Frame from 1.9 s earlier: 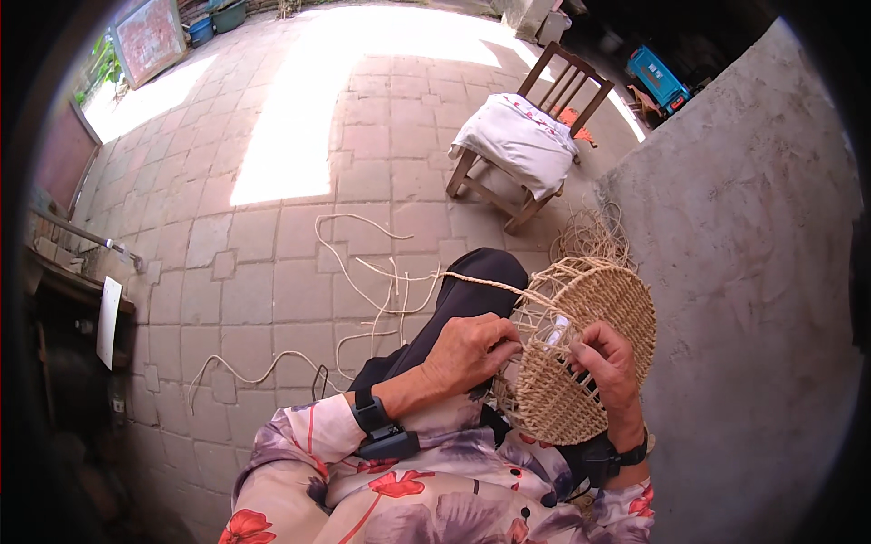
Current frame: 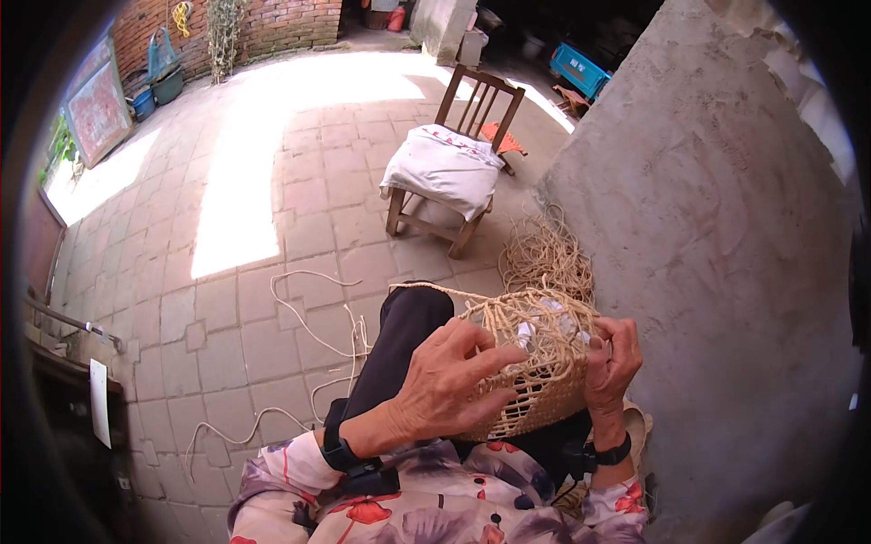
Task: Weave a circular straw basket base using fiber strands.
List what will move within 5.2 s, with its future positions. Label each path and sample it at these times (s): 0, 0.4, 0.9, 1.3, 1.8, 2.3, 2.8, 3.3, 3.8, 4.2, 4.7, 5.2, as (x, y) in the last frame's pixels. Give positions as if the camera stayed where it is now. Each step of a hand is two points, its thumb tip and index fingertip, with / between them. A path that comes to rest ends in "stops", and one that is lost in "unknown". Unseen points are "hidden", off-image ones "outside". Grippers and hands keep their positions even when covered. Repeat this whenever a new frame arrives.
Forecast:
round woven straw basket: (528, 364) (531, 363) (527, 362) (537, 365) (543, 363) (538, 363) (542, 363) (546, 364) (546, 365) (549, 365) (542, 368) (521, 354)
twisted straw weaving strand: (460, 292) (469, 294) (469, 291) (489, 290) (490, 318) (497, 332) (517, 335) (519, 336) (529, 342) (528, 343) (484, 310) (416, 302)
left hand: (499, 389)/(506, 353) (515, 386)/(523, 361) (513, 386)/(520, 361) (510, 373)/(517, 349) (498, 368)/(503, 347) (494, 362)/(493, 347) (515, 362)/(510, 342) (515, 363)/(496, 342) (503, 367)/(510, 350) (507, 370)/(506, 349) (509, 355)/(514, 341) (436, 318)/(439, 317)
right hand: (589, 337)/(598, 324) (591, 335)/(598, 324) (592, 331)/(599, 323) (580, 371)/(587, 360) (549, 382)/(527, 388) (536, 386)/(517, 393) (551, 388)/(528, 402) (555, 395)/(531, 405) (573, 399)/(544, 403) (572, 410)/(543, 409) (614, 385)/(616, 367) (599, 346)/(601, 345)

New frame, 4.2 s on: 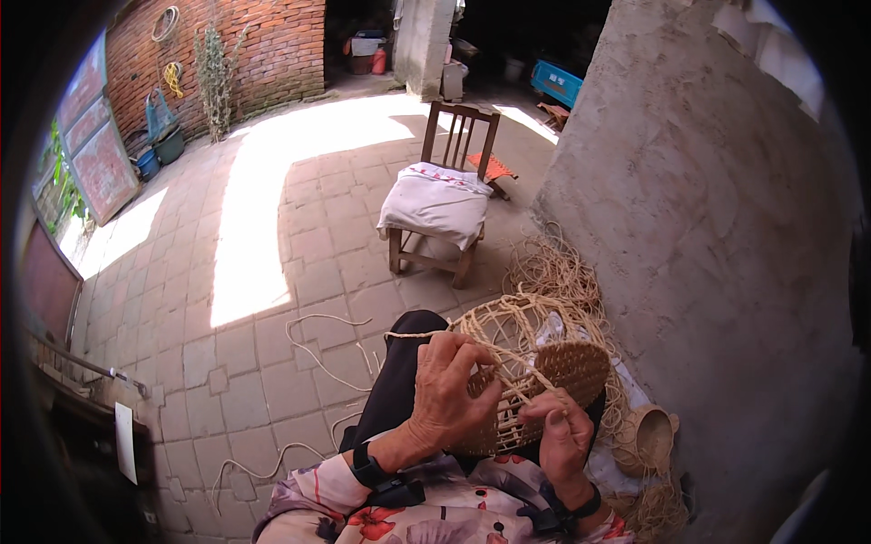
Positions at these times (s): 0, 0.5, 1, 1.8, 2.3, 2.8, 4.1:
round woven straw basket: (527, 371) (522, 375) (514, 368) (508, 375) (508, 374) (512, 373) (516, 375)
twisted straw weaving strand: (504, 352) (459, 327) (407, 329) (398, 346) (403, 350) (403, 354) (432, 365)
left hand: (490, 380)/(483, 360) (489, 366)/(489, 352) (427, 342)/(431, 341) (414, 360)/(416, 360) (414, 362)/(416, 363) (433, 374)/(431, 368) (440, 382)/(437, 370)
right hand: (552, 412)/(528, 415) (607, 386)/(610, 368) (592, 351)/(597, 350) (584, 352)/(592, 351) (586, 353)/(593, 353) (592, 355)/(600, 352) (479, 380)/(468, 370)

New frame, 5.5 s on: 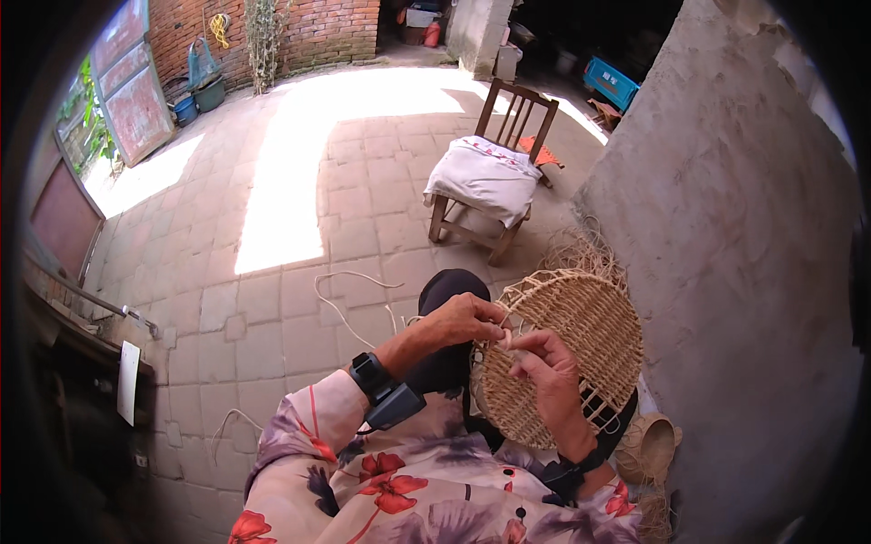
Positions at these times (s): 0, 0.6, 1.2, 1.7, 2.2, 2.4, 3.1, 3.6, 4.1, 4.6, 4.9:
twisted straw weaving strand: (508, 340) (532, 333) (545, 314) (524, 295) (516, 336) (530, 345) (544, 362) (547, 338) (524, 355) (545, 370) (546, 381)
left hand: (502, 338)/(506, 332) (497, 339)/(498, 331) (513, 347)/(505, 345) (510, 353)/(510, 346) (507, 354)/(514, 350) (505, 353)/(512, 349) (527, 369)/(524, 364) (523, 372)/(524, 363) (519, 375)/(527, 366) (519, 375)/(523, 370) (520, 380)/(522, 375)
right hand: (520, 351)/(519, 344) (567, 356)/(546, 368) (543, 366)/(543, 363) (522, 342)/(524, 334) (524, 356)/(532, 337) (543, 368)/(547, 350) (569, 391)/(573, 395) (547, 362)/(549, 360) (544, 362)/(549, 354) (564, 385)/(566, 384) (569, 407)/(563, 410)

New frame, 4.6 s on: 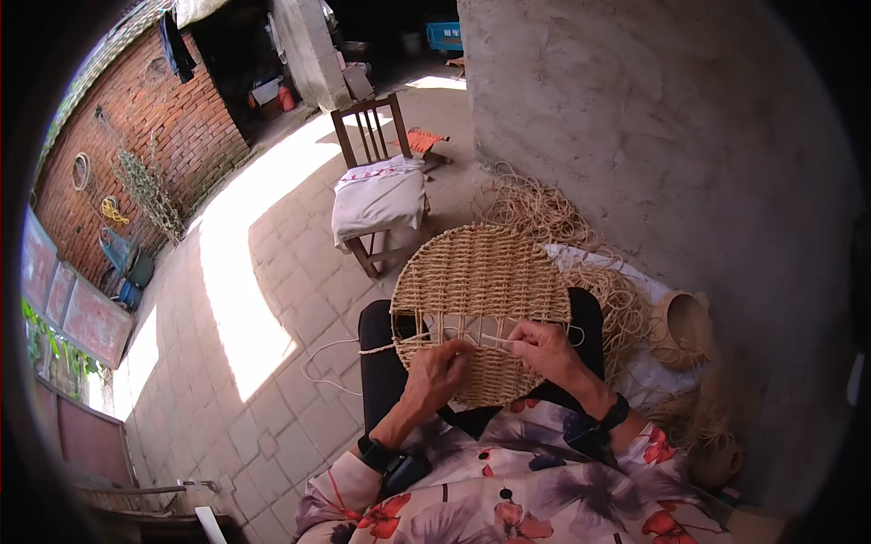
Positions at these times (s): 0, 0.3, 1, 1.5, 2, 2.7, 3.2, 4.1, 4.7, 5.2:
twisted straw weaving strand: (487, 337) (493, 347) (520, 327) (502, 335) (533, 330) (555, 323) (545, 334) (534, 338) (545, 338) (549, 342)
left hand: (464, 357)/(468, 349) (466, 360)/(470, 354) (498, 339)/(496, 325) (473, 344)/(476, 339) (468, 332)/(467, 329) (532, 338)/(530, 334) (533, 342)/(538, 337) (461, 314)/(464, 302) stops
right hand: (515, 340)/(518, 338) (528, 358)/(530, 362) (545, 322)/(549, 316) (528, 329)/(530, 327) (567, 324)/(576, 329) (567, 333)/(577, 332) (545, 344)/(539, 339) (553, 344)/(554, 346) (556, 346)/(559, 336) (566, 343)/(574, 337)

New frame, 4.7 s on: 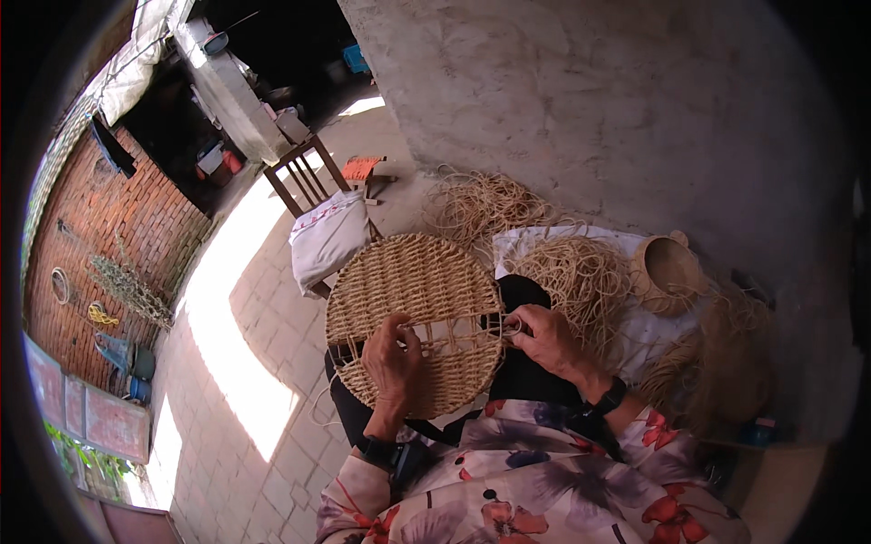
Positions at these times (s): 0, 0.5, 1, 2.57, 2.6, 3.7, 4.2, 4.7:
twisted straw weaving strand: (499, 333) (504, 336) (514, 340) (516, 339) (514, 339) (533, 325) (517, 338) (545, 314)
left hand: (407, 333)/(407, 322) (404, 331)/(404, 318) (406, 331)/(408, 324) (406, 331)/(409, 324) (406, 331)/(409, 324) (404, 332)/(406, 327) (405, 331)/(407, 324) (435, 350)/(431, 340)
right hand: (513, 338)/(513, 327) (522, 332)/(529, 324) (532, 323)/(538, 321) (530, 338)/(531, 331) (525, 341)/(529, 334) (577, 318)/(579, 313) (536, 330)/(533, 322) (633, 304)/(636, 307)

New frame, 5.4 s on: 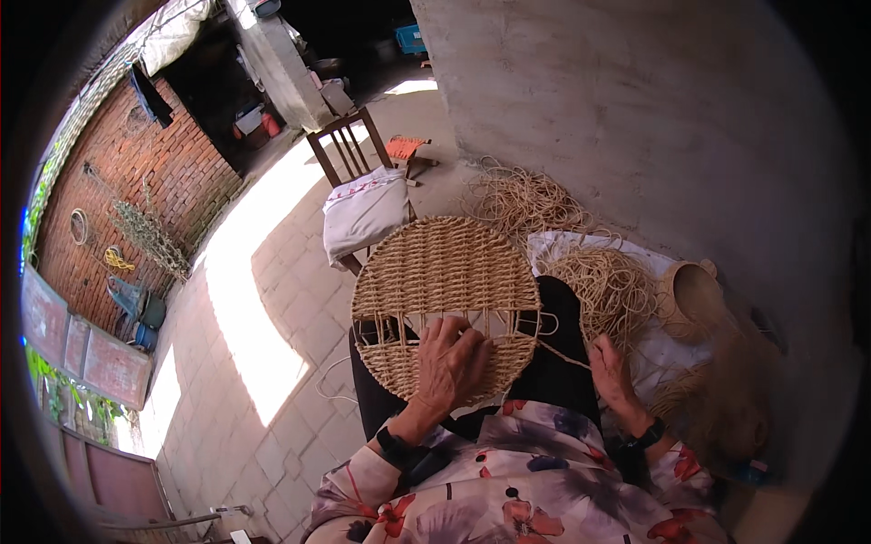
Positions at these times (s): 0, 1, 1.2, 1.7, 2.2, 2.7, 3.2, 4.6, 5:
twisted straw weaving strand: (562, 356) (565, 335) (576, 331) (586, 321) (546, 302) (544, 296) (545, 275) (412, 322) (476, 320)
left hand: (483, 346)/(478, 339) (521, 350)/(512, 336) (536, 349)/(524, 334) (535, 337)/(531, 332) (504, 319)/(500, 312) (503, 331)/(519, 286) (453, 325)/(457, 298) (373, 329)/(369, 308) (369, 304)/(359, 285)
right hand: (591, 343)/(596, 345) (603, 308)/(608, 310) (617, 293)/(619, 301) (622, 288)/(614, 296) (530, 337)/(534, 332) (518, 347)/(515, 333) (527, 332)/(523, 324) (445, 331)/(439, 317) (488, 320)/(480, 322)

